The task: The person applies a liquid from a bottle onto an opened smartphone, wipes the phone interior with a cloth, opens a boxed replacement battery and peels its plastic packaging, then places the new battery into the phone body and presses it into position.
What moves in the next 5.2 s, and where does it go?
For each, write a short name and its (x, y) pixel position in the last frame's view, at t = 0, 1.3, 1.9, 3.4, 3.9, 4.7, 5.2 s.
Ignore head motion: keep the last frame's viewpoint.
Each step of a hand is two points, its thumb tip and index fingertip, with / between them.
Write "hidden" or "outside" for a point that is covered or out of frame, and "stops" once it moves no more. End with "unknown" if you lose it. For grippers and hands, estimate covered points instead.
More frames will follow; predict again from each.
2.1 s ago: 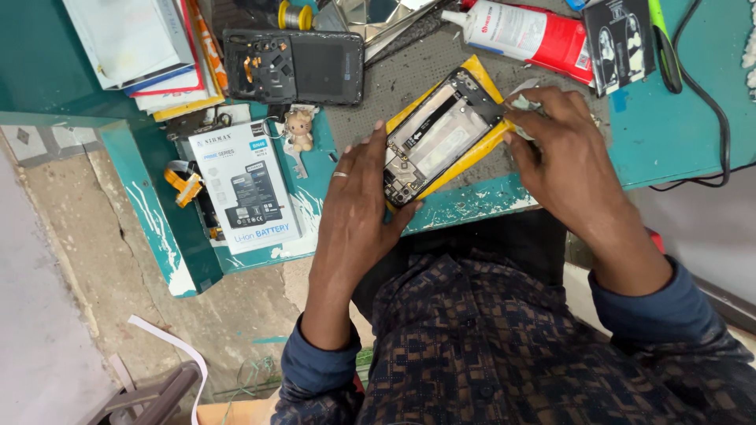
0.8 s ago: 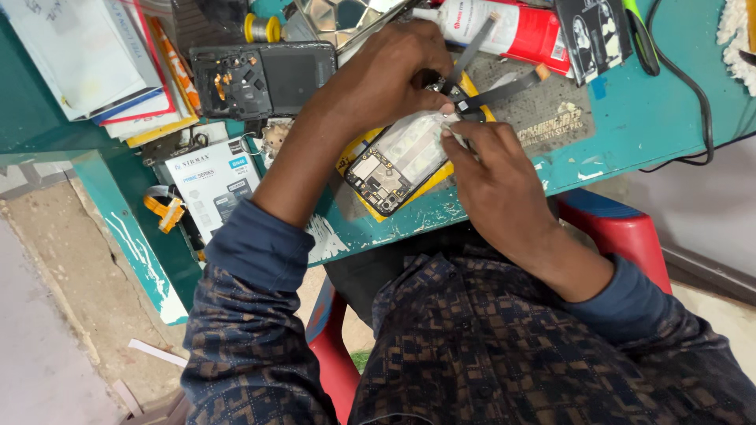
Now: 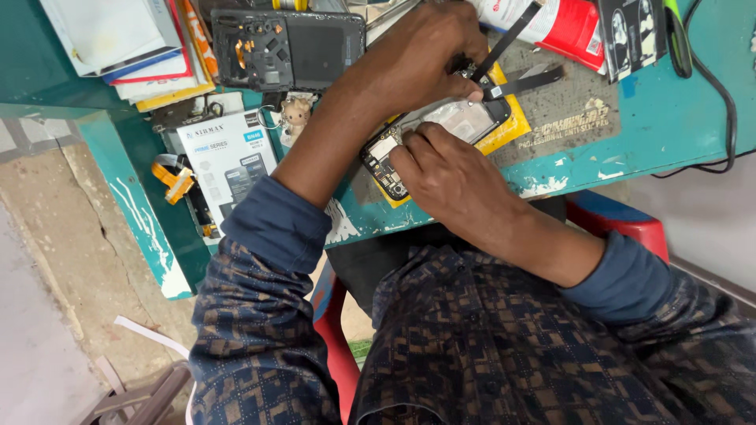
pale green cloth: (411, 132) (458, 151) (472, 135) (449, 128) (558, 155) (617, 23) (581, 168)
left hand: (474, 103)/(476, 63) (478, 102)/(471, 68) (475, 102)/(474, 65) (462, 89)/(478, 63) (452, 87)/(477, 50) (432, 191)/(409, 90) (524, 258)/(483, 200)
right hand: (422, 171)/(410, 154) (476, 165)/(460, 147) (486, 157)/(471, 135) (464, 160)/(454, 143) (566, 151)/(571, 150) (638, 43)/(654, 28) (591, 170)/(626, 134)

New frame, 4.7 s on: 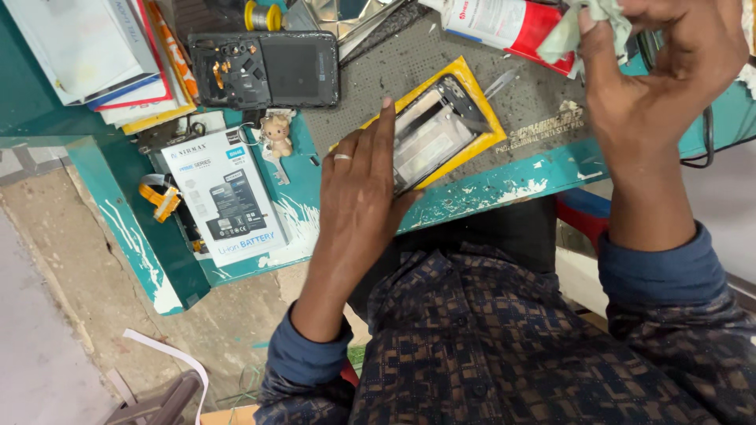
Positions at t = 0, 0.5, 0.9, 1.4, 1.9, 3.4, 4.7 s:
opened smartphone body: (419, 139) (409, 155) (409, 155) (409, 155) (409, 155) (415, 155) (419, 145)
pale green cloth: (585, 26) (557, 170) (501, 221) (476, 222) (495, 261) (462, 112) (468, 65)
left hand: (416, 198)/(384, 101) (502, 263)/(457, 207) (474, 238)/(467, 230) (457, 230)/(453, 237) (487, 257)/(472, 248) (499, 172)/(484, 139) (496, 172)/(480, 128)
right hand: (607, 45)/(620, 29) (568, 171)/(599, 135) (545, 222)/(567, 219) (496, 250)/(500, 249) (503, 260)/(508, 251) (496, 118)/(474, 107) (474, 87)/(469, 69)

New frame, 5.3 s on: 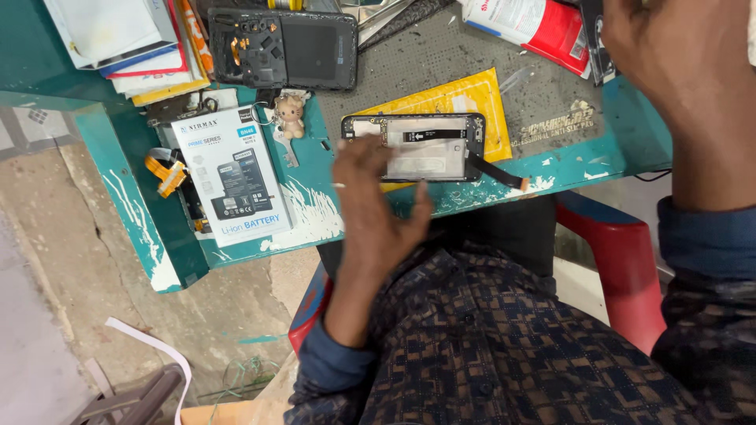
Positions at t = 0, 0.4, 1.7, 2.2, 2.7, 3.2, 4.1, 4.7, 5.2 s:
pale green cloth: hidden hidden hidden (471, 249) (441, 223) (437, 219) (432, 206) (438, 218) (430, 209)
left hand: (422, 182)/(389, 147) (393, 192)/(329, 146) (411, 188)/(373, 139) (466, 253)/(464, 236) (444, 245)/(436, 214) (429, 219)/(420, 206) (424, 226)/(416, 212) (435, 233)/(431, 211) (429, 227)/(420, 204)
right hand: (638, 5)/(649, 14) (493, 182)/(523, 117) (671, 15)/outside (480, 265)/(484, 246) (458, 241)/(451, 227) (456, 223)/(450, 209) (453, 228)/(451, 209) (450, 232)/(452, 201) (442, 224)/(440, 211)

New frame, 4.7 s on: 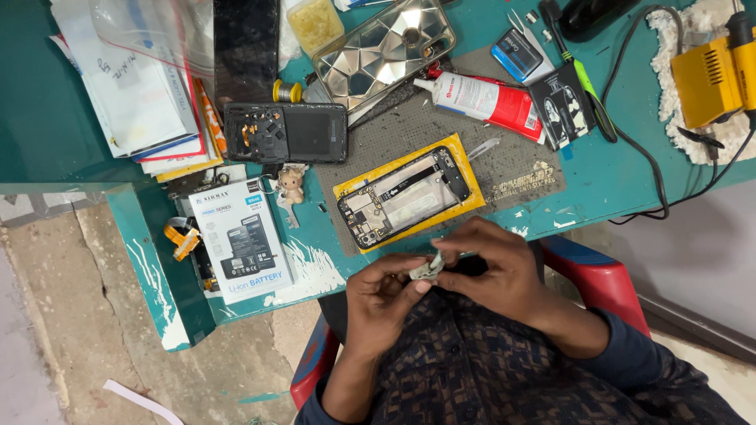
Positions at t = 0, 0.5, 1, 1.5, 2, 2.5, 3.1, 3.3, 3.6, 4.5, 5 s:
pale green cloth: (428, 268) (419, 259) (430, 253) (424, 262) (424, 269) (438, 302) (535, 269) (574, 227) (500, 134) (427, 155) (414, 176)
left hand: (426, 282)/(421, 261) (421, 276)/(411, 255) (417, 275)/(412, 254) (411, 270)/(398, 253) (423, 282)/(413, 266) (427, 300)/(411, 252) (468, 256)/(394, 208) (495, 245)/(420, 189) (541, 234)/(489, 168) (550, 239)/(507, 183) (541, 239)/(506, 185)
right hand: (439, 280)/(439, 252) (431, 274)/(427, 262) (437, 265)/(434, 240) (438, 275)/(436, 264) (442, 269)/(437, 253) (458, 313)/(447, 280) (529, 283)/(552, 260) (574, 236)/(599, 212) (520, 144)/(519, 125) (439, 160)/(430, 145) (416, 179)/(406, 167)

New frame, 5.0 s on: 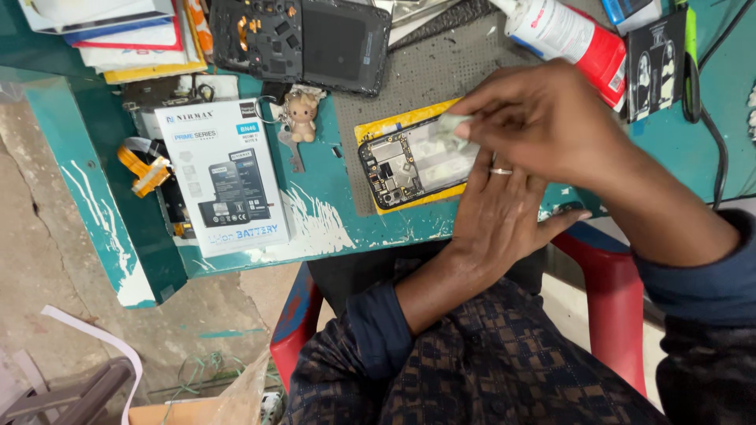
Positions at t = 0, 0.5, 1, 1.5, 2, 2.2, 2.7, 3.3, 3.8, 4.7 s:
pale green cloth: (455, 128) (428, 130) (422, 135) (421, 145) (440, 162) (445, 160) (459, 152) (690, 173) (557, 240) (481, 163)
left hand: (569, 218)/(540, 152) (572, 215)/(550, 156) (569, 213)/(550, 151) (569, 201)/(547, 129) (565, 206)/(545, 140) (554, 175)/(557, 112) (566, 213)/(543, 139) (521, 183)/(498, 124) (433, 180)/(386, 125) (429, 197)/(370, 117)
right hand: (457, 132)/(446, 114) (441, 137)/(419, 118) (450, 140)/(426, 121) (441, 154)/(422, 144) (480, 172)/(450, 155) (473, 190)/(448, 176) (467, 142)/(459, 127) (674, 178)/(696, 159) (538, 239)/(553, 224) (461, 202)/(459, 175)

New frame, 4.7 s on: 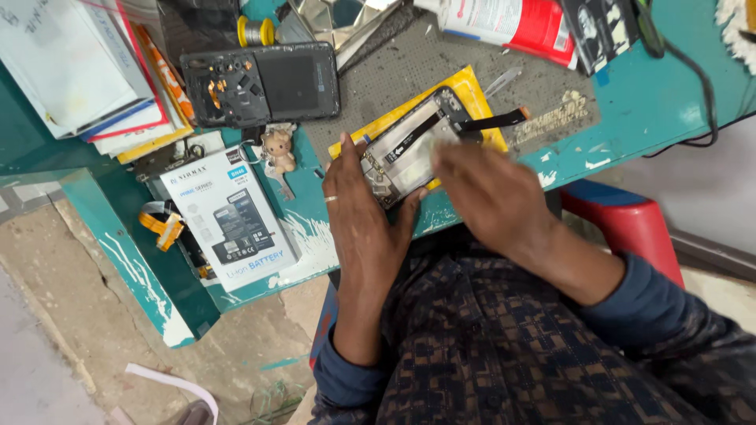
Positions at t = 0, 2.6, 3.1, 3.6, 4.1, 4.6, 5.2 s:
pale green cloth: (442, 152) outside outside stops
white battery box: (229, 218) (229, 218) (229, 218) (231, 223) (325, 245) (338, 206) (358, 234)
yellow padded envelope: (418, 139) (417, 156) stops
left hand: (419, 194)/(340, 136) (424, 194)/(379, 104) (308, 222)/(223, 213) (283, 238)/(170, 239) (254, 277)/(289, 205) (379, 226)/(289, 150) (372, 277)/(333, 175)
right hand: (447, 192)/(437, 167) outside (618, 77)/(626, 67) (501, 244)/(495, 226) (359, 209)/(335, 160) (384, 194)/(364, 163) (397, 212)/(348, 168)

